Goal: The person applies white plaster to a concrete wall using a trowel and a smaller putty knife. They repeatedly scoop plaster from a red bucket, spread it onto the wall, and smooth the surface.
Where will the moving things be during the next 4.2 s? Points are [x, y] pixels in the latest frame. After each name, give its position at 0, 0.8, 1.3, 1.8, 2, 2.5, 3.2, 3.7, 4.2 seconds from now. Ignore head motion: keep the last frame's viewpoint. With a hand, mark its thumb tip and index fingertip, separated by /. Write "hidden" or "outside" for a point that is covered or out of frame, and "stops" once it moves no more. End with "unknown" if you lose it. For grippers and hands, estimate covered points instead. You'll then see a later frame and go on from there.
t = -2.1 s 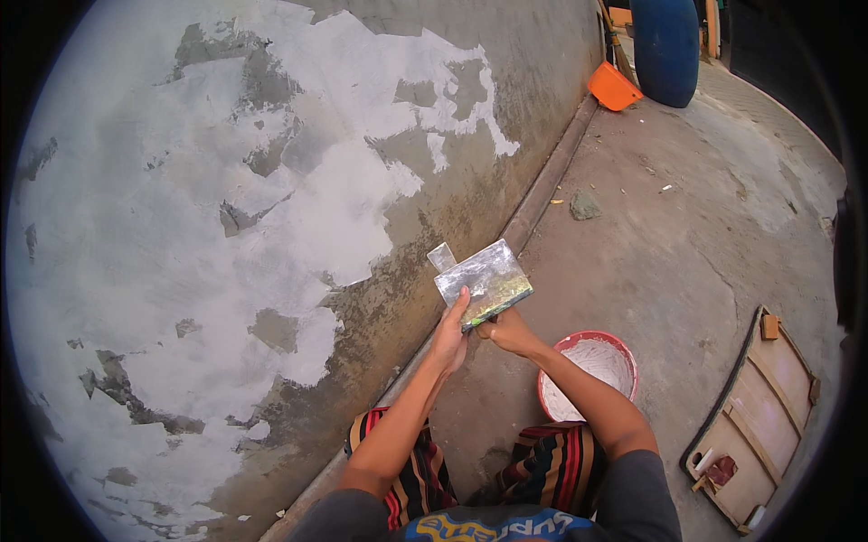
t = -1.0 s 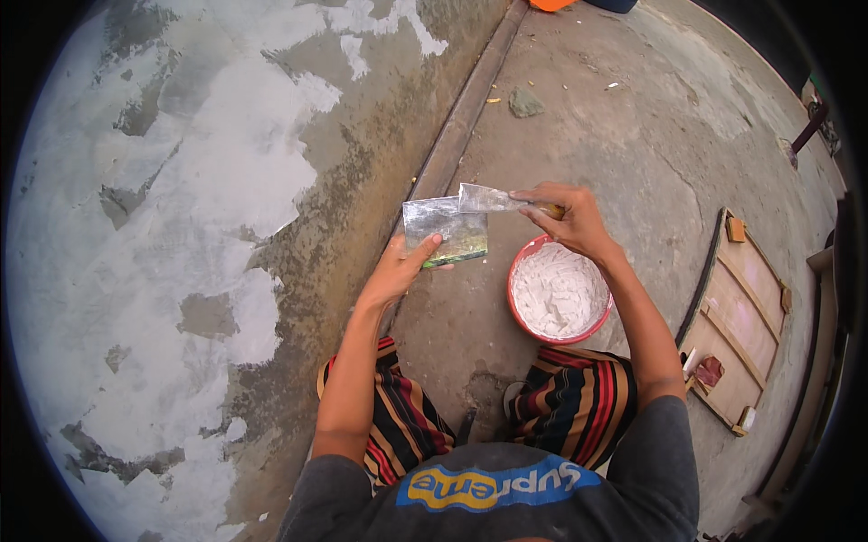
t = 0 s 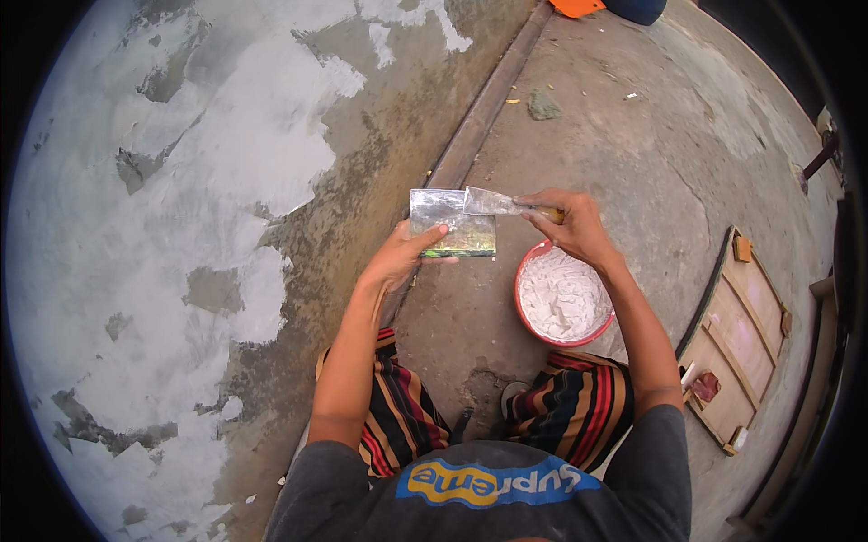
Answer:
wide rectangular metal scraper: [453, 224] [455, 233] [470, 195] [395, 192] [396, 190] [407, 198] [431, 207] [459, 222] [399, 188]
putty knife with yellow handle: [515, 205] [509, 163] [518, 180] [496, 192] [484, 200] [477, 185] [466, 199] [456, 184] [488, 167]
left hand: [448, 224]/[450, 216] [438, 259]/[441, 231] [466, 222]/[415, 185] [412, 201]/[417, 194] [414, 199]/[421, 192] [426, 209]/[433, 207] [451, 218]/[454, 211] [471, 244]/[468, 233] [404, 211]/[392, 189]
right hand: [528, 217]/[521, 203] [507, 177]/[499, 171] [494, 206]/[514, 212] [506, 205]/[502, 181] [501, 212]/[494, 195] [493, 198]/[485, 175] [486, 210]/[482, 194] [479, 198]/[474, 176] [498, 182]/[494, 166]

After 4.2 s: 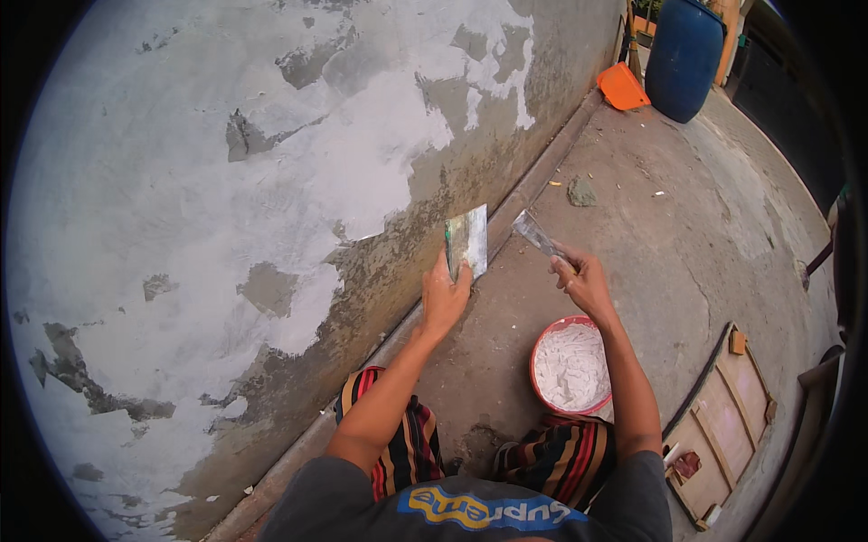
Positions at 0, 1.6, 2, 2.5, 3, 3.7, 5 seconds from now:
wide rectangular metal scraper: [467, 243] [489, 268] [479, 249] [461, 234] [495, 258] [510, 274] [482, 239]
putty knife with yellow handle: [545, 244] [560, 270] [553, 297] [540, 284] [539, 274] [531, 282] [530, 120]
left hand: [467, 265]/[458, 242] [481, 275]/[482, 259] [476, 263]/[476, 245] [459, 249]/[452, 236] [488, 270]/[484, 253] [497, 283]/[493, 261] [465, 247]/[466, 230]
right hand: [552, 259]/[550, 244] [579, 277]/[566, 268] [558, 304]/[549, 296] [553, 296]/[540, 278] [558, 292]/[547, 277] [557, 294]/[550, 285] [522, 148]/[531, 106]

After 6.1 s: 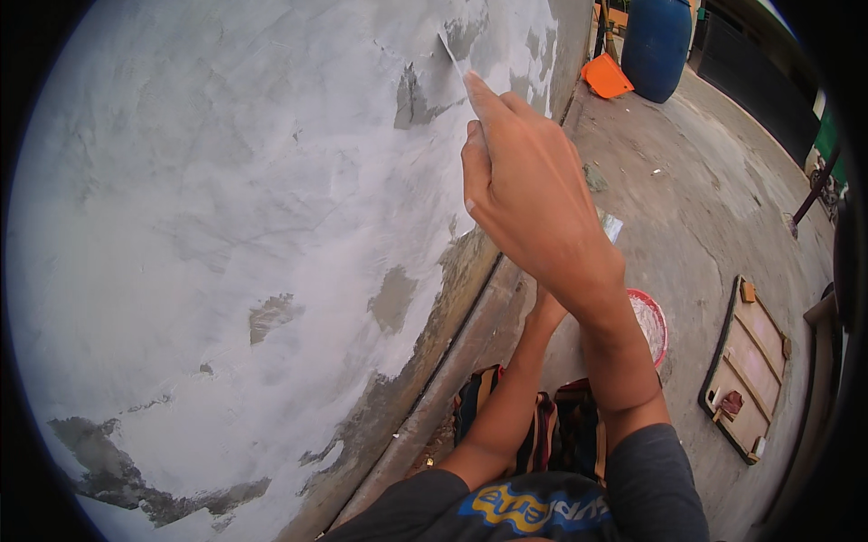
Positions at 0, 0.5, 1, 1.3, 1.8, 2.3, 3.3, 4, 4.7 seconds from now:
wide rectangular metal scraper: [609, 228] [611, 250] [615, 254] [610, 242] [586, 233] [618, 232] [569, 247] [567, 253] [628, 283]
putty knife with yellow handle: [464, 81] [410, 135] [396, 126] [462, 105] [586, 217] [599, 241] [631, 347] [616, 352] [662, 294]
left hand: [584, 257]/[563, 226] [593, 266]/[582, 237] [595, 262]/[584, 238] [587, 265]/[577, 231] [567, 240]/[578, 232] [606, 243]/[614, 237] [561, 244]/[555, 221] [561, 252]/[553, 233] [621, 276]/[616, 264]
right hand: [478, 135]/[475, 83] [446, 223]/[451, 147] [388, 244]/[398, 143] [440, 186]/[470, 84] [594, 256]/[592, 221] [610, 265]/[610, 249] [637, 345]/[637, 347] [621, 352]/[619, 354] [667, 314]/[668, 294]

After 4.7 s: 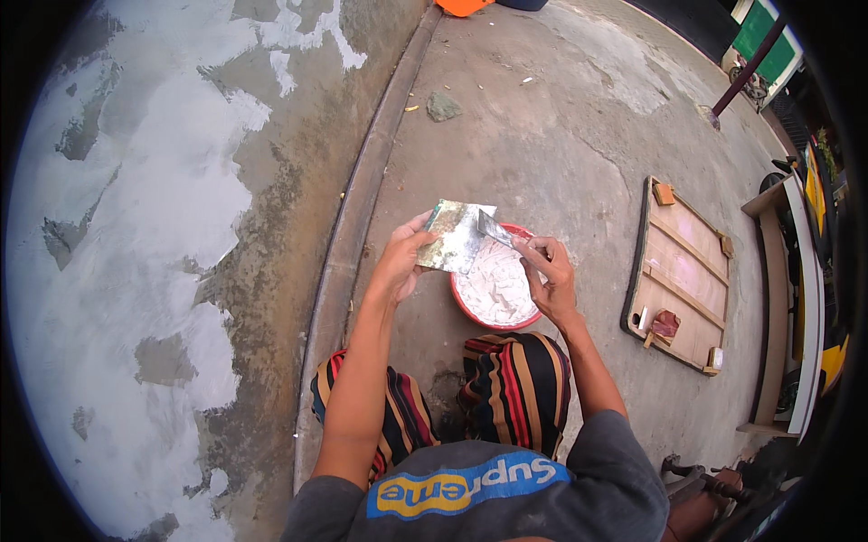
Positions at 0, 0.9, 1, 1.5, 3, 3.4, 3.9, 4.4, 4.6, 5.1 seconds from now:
wide rectangular metal scraper: [456, 236] [438, 217] [431, 217] [389, 208] [358, 204] [357, 202] [341, 209] [367, 207] stops
putty knife with yellow handle: [510, 240] [499, 221] [482, 225] [527, 205] [418, 87] outside hidden hidden [117, 7] hidden
left hand: [438, 234]/[440, 214] [419, 225]/[429, 223] [410, 225]/[422, 222] [381, 219]/[367, 201] [356, 217]/[325, 197] stops
right hand: [525, 261]/[515, 240] [506, 248]/[500, 221] [496, 251]/[482, 229] [532, 227]/[529, 207] [428, 106]/[419, 85] [199, 22]/outside unknown

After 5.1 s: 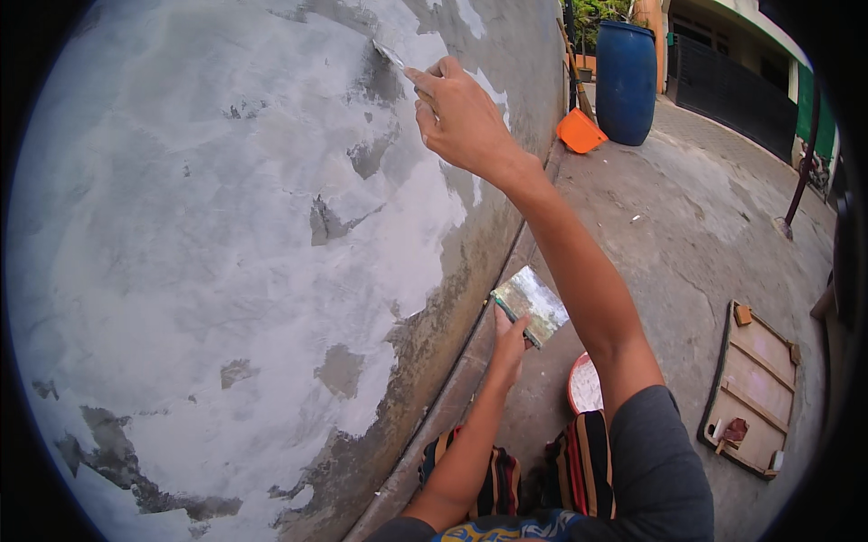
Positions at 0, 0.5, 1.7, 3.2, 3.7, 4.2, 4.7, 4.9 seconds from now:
wide rectangular metal scraper: [530, 306] [530, 303] [531, 319] [578, 205] [453, 39] [423, 42] [441, 55] [446, 52]
putty knife with yellow handle: [404, 69] [421, 67] [538, 254] [496, 262] [511, 271] stops
left hand: [528, 315]/[503, 294] [523, 312]/[501, 292] [526, 303]/[533, 297] [517, 303]/[509, 287] [522, 306]/[517, 297] stops
right hand: [434, 104]/[416, 71] [439, 102]/[426, 72] [533, 282]/[552, 242] [573, 206]/[567, 203] [451, 41]/[463, 59] [426, 48]/[434, 57] [441, 64]/[454, 68] [444, 56]/[459, 65]

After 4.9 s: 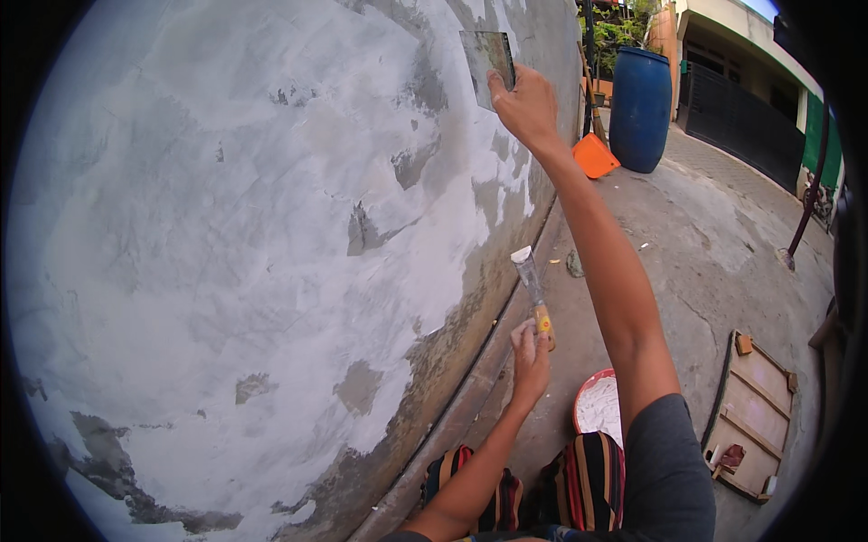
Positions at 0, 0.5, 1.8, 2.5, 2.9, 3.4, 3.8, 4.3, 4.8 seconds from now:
wide rectangular metal scraper: [488, 68] [436, 79] [596, 224] [575, 340] [587, 336] [581, 331] [570, 340] [540, 327] [574, 260]
putty knife with yellow handle: [534, 297] [535, 298] [529, 294] [560, 319] [572, 315] [565, 313] [559, 326] [523, 313] [572, 248]
red bucket of white plaster: [610, 409] [610, 409] [610, 409] [610, 409] [610, 409] [620, 401] [628, 337] [617, 294] [642, 253]
left hand: [543, 331]/[536, 323] [543, 333]/[538, 325] [537, 329]/[533, 323] [562, 346]/[564, 345] [572, 345]/[576, 341] [571, 337]/[579, 338] [558, 350]/[562, 354] [533, 331]/[527, 332] [577, 269]/[571, 276]
right hand: [487, 72]/[499, 83] [445, 101]/[444, 77] [584, 241]/[585, 233] [585, 364]/[572, 363] [615, 467]/[605, 475] [630, 437]/[629, 436] [636, 366]/[638, 364] [631, 320]/[632, 329] [589, 261]/[580, 262]

